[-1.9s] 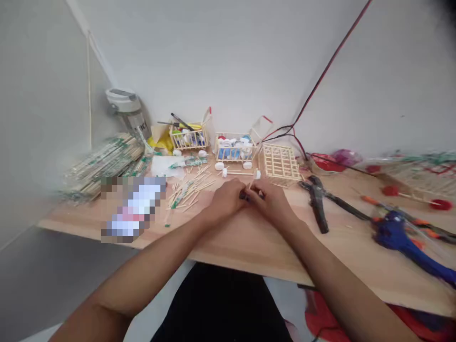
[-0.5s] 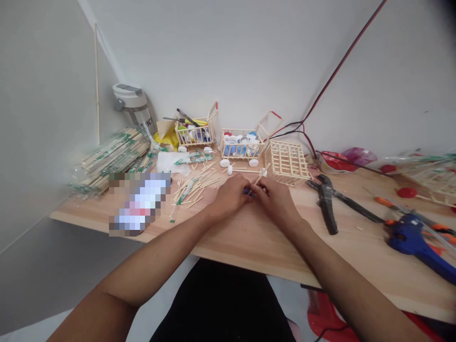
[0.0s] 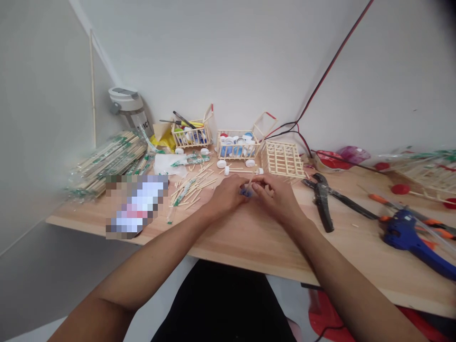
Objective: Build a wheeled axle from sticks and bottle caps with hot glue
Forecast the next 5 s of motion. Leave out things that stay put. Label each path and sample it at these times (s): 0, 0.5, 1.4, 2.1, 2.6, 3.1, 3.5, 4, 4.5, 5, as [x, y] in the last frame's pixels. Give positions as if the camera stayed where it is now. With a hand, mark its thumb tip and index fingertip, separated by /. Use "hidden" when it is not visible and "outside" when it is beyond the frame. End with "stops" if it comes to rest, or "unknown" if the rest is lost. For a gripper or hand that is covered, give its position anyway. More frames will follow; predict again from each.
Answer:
blue bottle cap: [244, 191] [244, 192] [263, 196] [250, 174] [251, 175] [252, 179] [249, 184] [255, 189] [258, 189] [248, 177]
wooden stick with blue cap wheel: [251, 182] [253, 181] [289, 171] [295, 174] [287, 171] [289, 167] [287, 169] [287, 171] [290, 172] [271, 192]
left hand: [247, 197]/[250, 192] [247, 197]/[253, 193] [263, 201]/[266, 198] [247, 171]/[258, 173] [249, 172]/[257, 173] [251, 181]/[255, 174] [255, 182]/[257, 174] [263, 199]/[262, 185] [263, 197]/[265, 184] [253, 182]/[255, 164]
right hand: [255, 185]/[250, 184] [252, 184]/[251, 189] [289, 165]/[289, 171] [287, 170]/[282, 169] [276, 172]/[276, 171] [283, 167]/[278, 179] [283, 168]/[278, 179] [286, 165]/[279, 178] [290, 163]/[284, 178] [267, 185]/[277, 196]

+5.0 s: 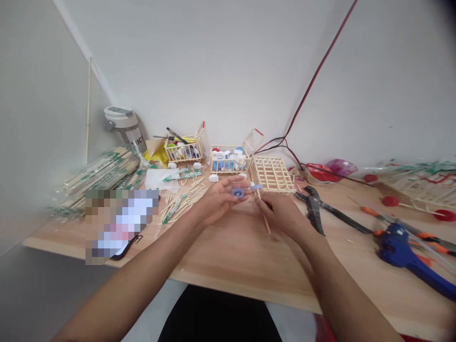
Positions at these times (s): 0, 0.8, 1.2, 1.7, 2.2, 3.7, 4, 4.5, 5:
blue bottle cap: [238, 193] [240, 195] [242, 196] [242, 201] [244, 196] [249, 199] [249, 197] [252, 203] [243, 196]
wooden stick with blue cap wheel: [262, 207] [264, 220] stops
blue hot glue gun: [400, 250] [400, 250] [400, 250] [400, 250] [400, 250] [401, 250] [431, 249] [378, 228] [294, 197]
left hand: [242, 198]/[245, 180] [244, 203]/[251, 188] [249, 199]/[254, 191] [248, 201]/[253, 196] [249, 198]/[257, 187] [256, 204]/[254, 194] [254, 202]/[254, 193] [259, 214]/[258, 199] [250, 205]/[248, 191]
right hand: [258, 200]/[268, 212] [259, 206]/[271, 216] [262, 194]/[257, 190] [258, 196]/[254, 196] [249, 203]/[245, 185] [414, 265]/[428, 247] [432, 263]/[439, 246] [366, 237]/[346, 232] [286, 207]/[278, 210]

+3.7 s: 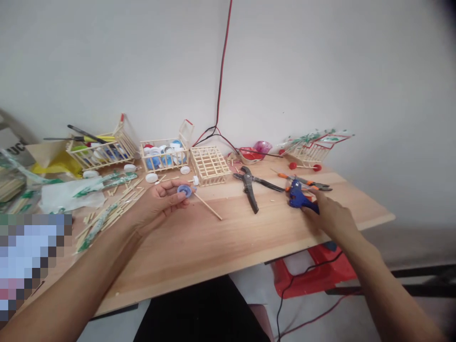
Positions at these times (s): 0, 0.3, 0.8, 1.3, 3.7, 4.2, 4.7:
blue hot glue gun: [299, 198] [310, 191] [274, 186] [211, 179] [210, 190] stops
left hand: [190, 194]/[190, 185] [188, 193]/[189, 185] [194, 203]/[194, 189] [188, 197]/[186, 184] stops
right hand: [305, 205]/[310, 191] [311, 200]/[313, 188] [271, 195]/[263, 196] [216, 189]/[215, 194] [215, 203]/[222, 210] [215, 204]/[222, 208] [211, 205]/[222, 211]

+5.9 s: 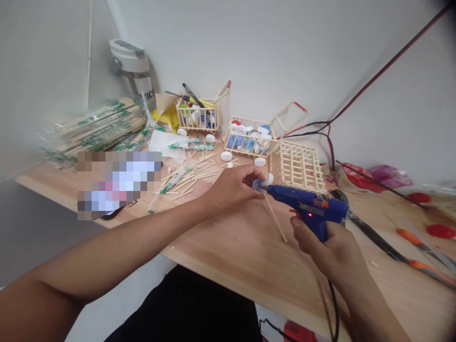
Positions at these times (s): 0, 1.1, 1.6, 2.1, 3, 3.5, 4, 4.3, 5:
right hand: [291, 218]/[301, 239] [291, 218]/[302, 238] [292, 218]/[301, 238] [291, 219]/[296, 230] [293, 219]/[298, 231] [292, 220]/[294, 225] [295, 218]/[298, 227] [295, 219]/[300, 230] [294, 220]/[295, 225]

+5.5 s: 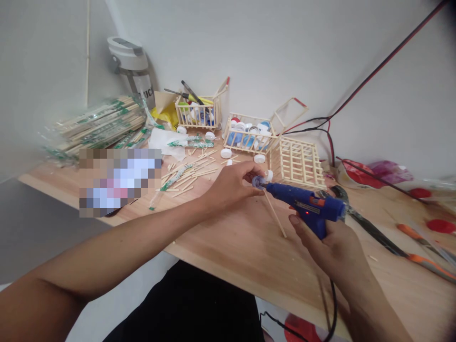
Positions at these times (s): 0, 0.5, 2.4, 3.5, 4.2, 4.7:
blue bottle cap: [258, 182] [258, 183] [258, 185] [252, 190] [250, 193] [250, 193]
blue hot glue gun: [309, 204] [309, 205] [310, 203] [308, 201] [295, 204] [292, 204]
left hand: [264, 192]/[266, 181] [266, 193]/[267, 183] [264, 195]/[268, 184] [257, 198]/[259, 189] [254, 201]/[254, 191] [256, 200]/[254, 193]
right hand: [293, 215]/[295, 223] [293, 215]/[297, 221] [295, 215]/[294, 216] [293, 215]/[303, 231] [283, 216]/[295, 234] [282, 216]/[295, 231]

